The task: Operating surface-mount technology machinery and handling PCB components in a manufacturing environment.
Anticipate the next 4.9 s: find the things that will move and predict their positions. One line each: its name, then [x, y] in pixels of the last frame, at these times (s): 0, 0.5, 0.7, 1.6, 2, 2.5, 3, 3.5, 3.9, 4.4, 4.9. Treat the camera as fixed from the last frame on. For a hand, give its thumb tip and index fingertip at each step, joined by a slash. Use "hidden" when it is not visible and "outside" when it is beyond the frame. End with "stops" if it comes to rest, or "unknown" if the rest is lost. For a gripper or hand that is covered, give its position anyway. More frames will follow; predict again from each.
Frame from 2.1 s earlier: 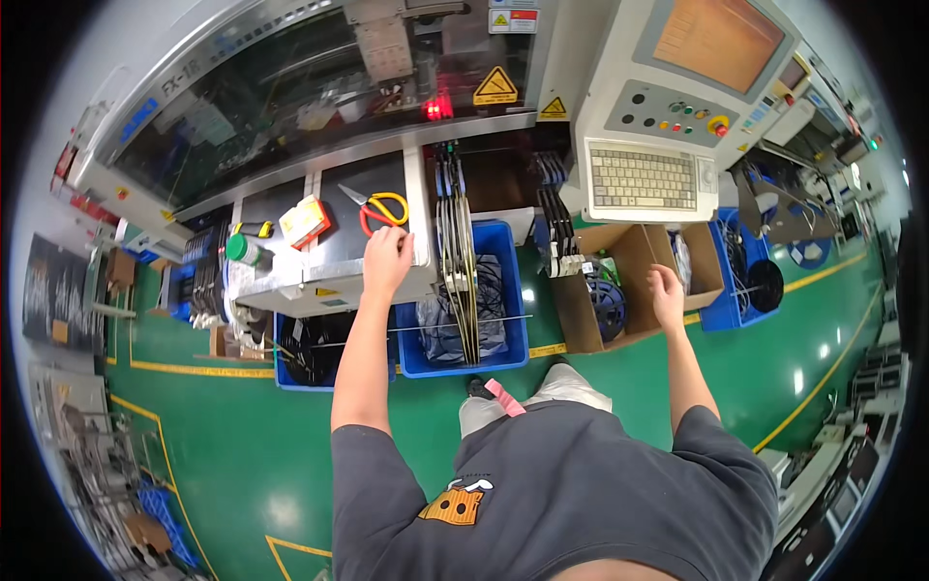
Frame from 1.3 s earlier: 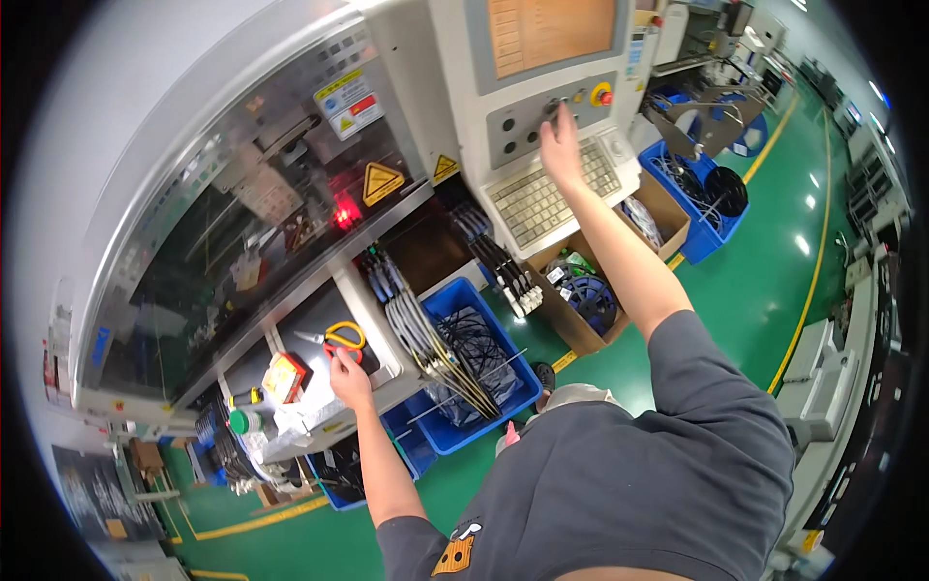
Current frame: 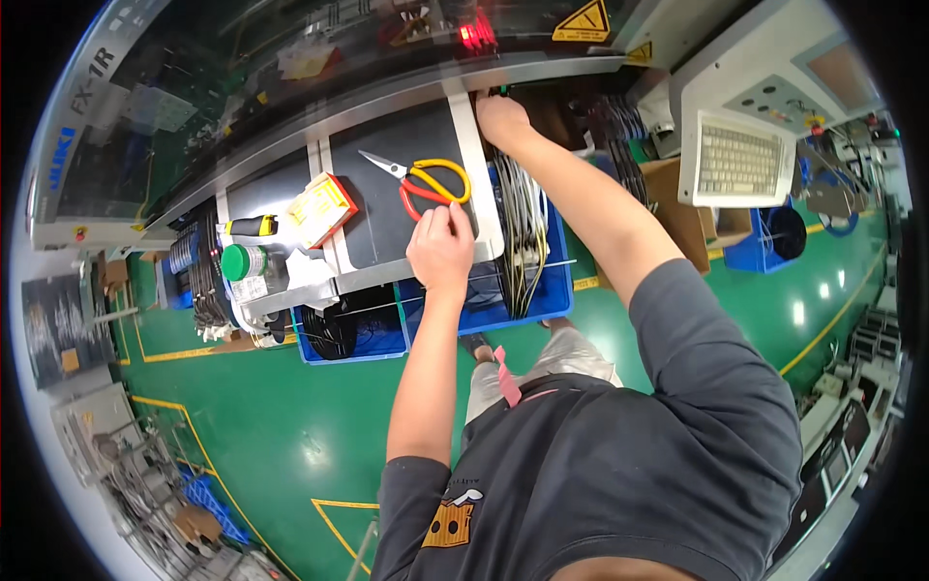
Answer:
metal tape feeder with component reel: [507, 189] [514, 195] [517, 198] [524, 223] [543, 247] [570, 282] [573, 331] [517, 344] [493, 368] [490, 378] [489, 375]
left hand: [454, 206]/[451, 227] [468, 210]/[462, 227] [471, 213]/[464, 228] [464, 204]/[461, 217] [473, 276]/[482, 278] [545, 270]/[562, 274] [549, 317]/[578, 318] [516, 364]/[527, 350] [530, 398]/[517, 373] [489, 409]/[513, 379] [490, 411]/[513, 378]
right hand: [485, 111]/[488, 95] [494, 111]/[494, 115] [496, 116]/[498, 117] [510, 187]/[513, 174] [540, 244]/[549, 236] [580, 345]/[592, 344] [601, 413]/[610, 397] [584, 462]/[586, 460] [579, 478]/[577, 476] [567, 488]/[562, 487] [567, 488]/[563, 486]

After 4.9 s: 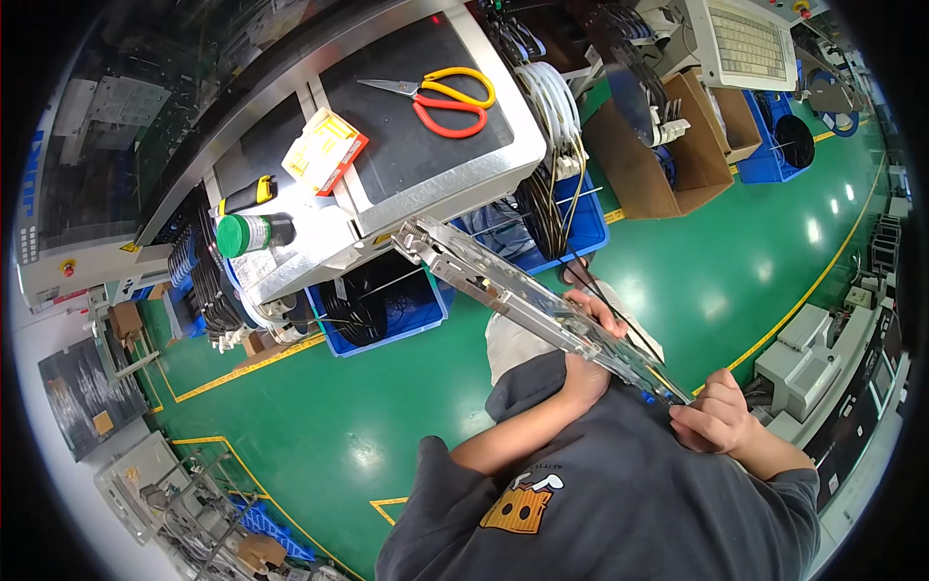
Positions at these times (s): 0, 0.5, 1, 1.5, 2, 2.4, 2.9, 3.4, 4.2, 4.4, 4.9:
metal tape feeder with component reel: [549, 312] [549, 307] [557, 304] [584, 295] [579, 292] [575, 299] [572, 305] [577, 305] [582, 314] [582, 313] [572, 304]
left hand: [578, 335]/[589, 295] [579, 329]/[587, 292] [586, 301]/[579, 288] [590, 294]/[593, 280] [599, 291]/[610, 288] [602, 299]/[611, 275] [644, 326]/[628, 302] [598, 314]/[622, 277] [600, 319]/[611, 278] [600, 315]/[608, 278] [599, 309]/[605, 283]
right hand: [678, 414]/[677, 411] [677, 411]/[676, 408] [670, 402]/[672, 392] [666, 351]/[668, 312] [596, 315]/[609, 298] [593, 318]/[595, 310] [589, 325]/[589, 317] [595, 325]/[594, 319] [601, 332]/[606, 326] [600, 330]/[606, 322] [615, 297]/[598, 281]

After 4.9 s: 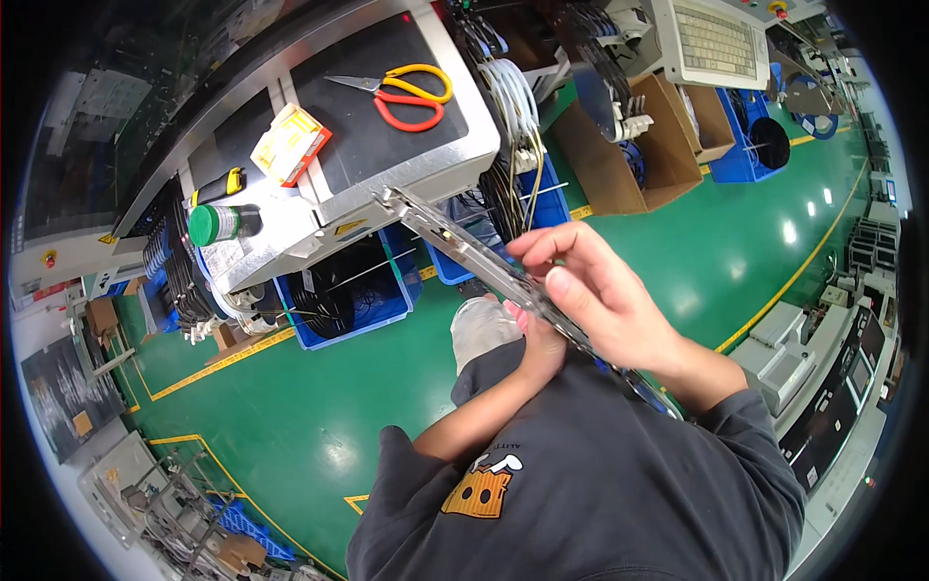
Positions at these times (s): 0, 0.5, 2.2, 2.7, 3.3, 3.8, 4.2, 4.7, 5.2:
metal tape feeder with component reel: [523, 290] [525, 293] [526, 282] [528, 279] [524, 274] [528, 272] [535, 255] [549, 183] [534, 173]
left hand: [548, 294]/[557, 271] [522, 277]/[535, 266] [552, 296]/[551, 260] [551, 294]/[553, 257] [537, 292]/[549, 259] [542, 279]/[551, 257] [547, 262]/[555, 245] [532, 182]/[559, 185] [509, 194]/[522, 192]
right hand: [548, 275]/[533, 261] [624, 358]/[626, 326] [601, 372]/[596, 330] [601, 366]/[594, 326] [596, 352]/[591, 325] [603, 351]/[594, 324] [630, 347]/[616, 313] [626, 305]/[627, 275] [580, 246]/[587, 223]

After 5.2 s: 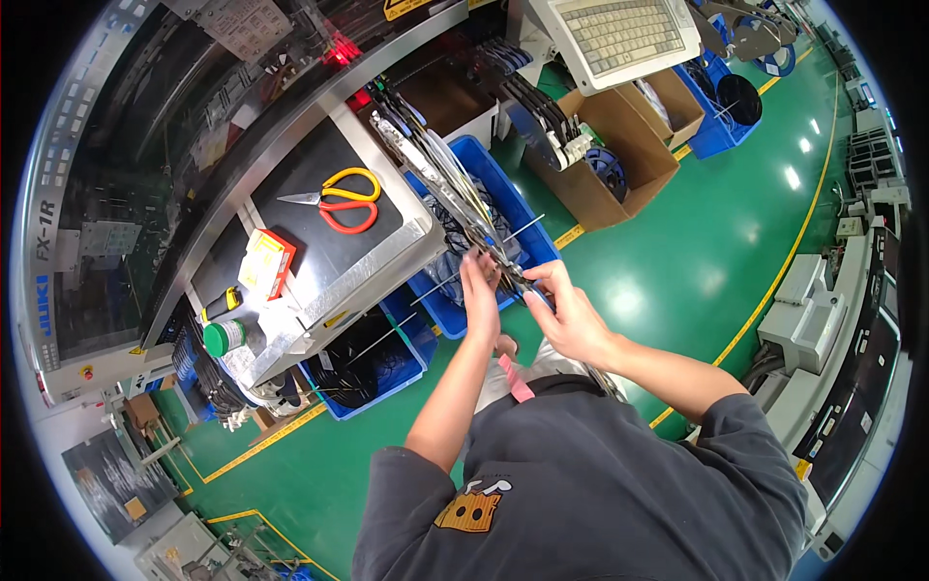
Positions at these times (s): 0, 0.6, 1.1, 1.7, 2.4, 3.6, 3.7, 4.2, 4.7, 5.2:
metal tape feeder with component reel: [482, 235] [461, 219] [430, 202] [417, 176] [416, 171] [421, 168] [420, 166] [417, 161] [412, 157] [416, 168]
left hand: [468, 257]/[486, 249] [529, 340]/[520, 330] [529, 339]/[500, 321] [512, 298]/[504, 294] [488, 273]/[492, 267] [477, 249]/[476, 246] [474, 247]/[473, 245] [469, 241]/[467, 238] [473, 235]/[474, 236] [475, 235]/[476, 238]
right hand: [531, 298]/[535, 274] [468, 236]/[472, 218] [428, 187]/[434, 169] [410, 162]/[417, 146] [395, 142]/[401, 128] [392, 136]/[390, 127] [390, 134]/[389, 126] [386, 128]/[386, 120] [387, 119]/[385, 113] [381, 105]/[388, 102]

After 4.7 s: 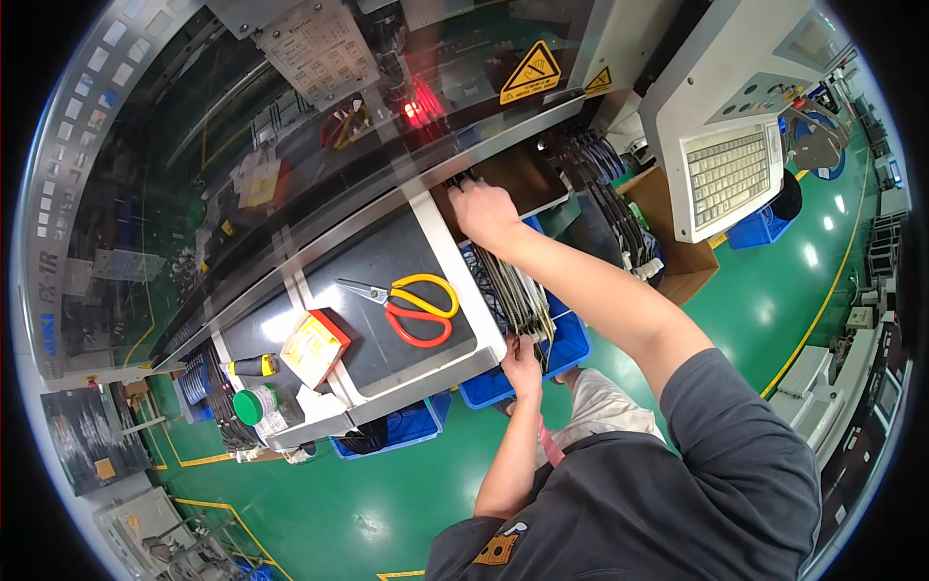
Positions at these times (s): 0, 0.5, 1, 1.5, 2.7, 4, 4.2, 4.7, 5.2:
metal tape feeder with component reel: [491, 270] [489, 277] [510, 277] stops
left hand: [523, 335]/[523, 334] [526, 336]/[525, 338] [510, 334]/[516, 334] [597, 312]/[593, 296] [668, 188]/[638, 169] [660, 187]/[631, 168] [660, 188]/[631, 168] [657, 189]/[629, 168] [667, 190]/[637, 170]
right hand: [461, 204]/[459, 195] [455, 184]/[463, 181] [515, 263]/[529, 263] [777, 185]/[775, 182] [754, 137]/[755, 112] [755, 136]/[757, 114] stops

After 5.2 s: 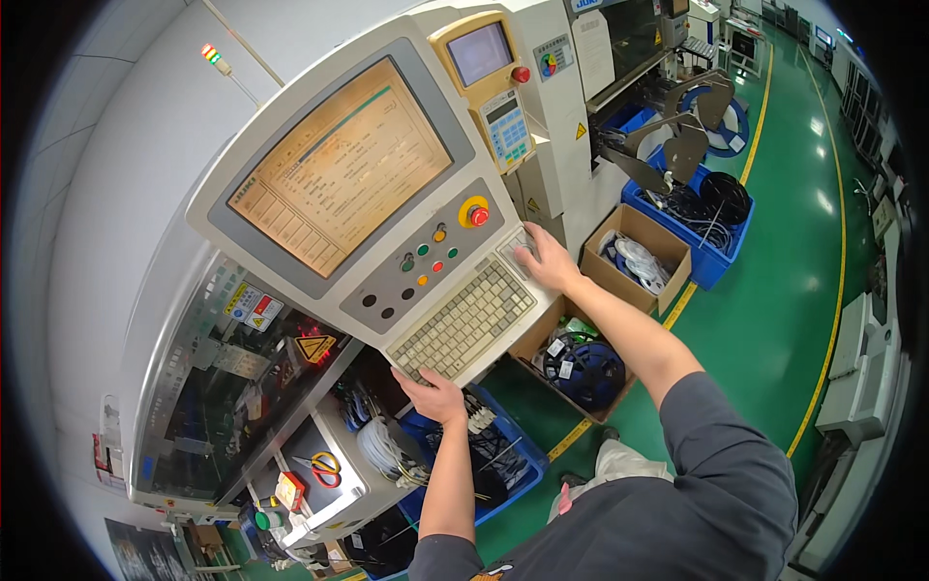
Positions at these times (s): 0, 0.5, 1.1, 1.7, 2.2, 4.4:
right hand: [518, 247]/[528, 219] [493, 106]/[488, 98] [500, 132]/[497, 116] [498, 151]/[493, 116] [495, 150]/[494, 119] [508, 138]/[494, 122]

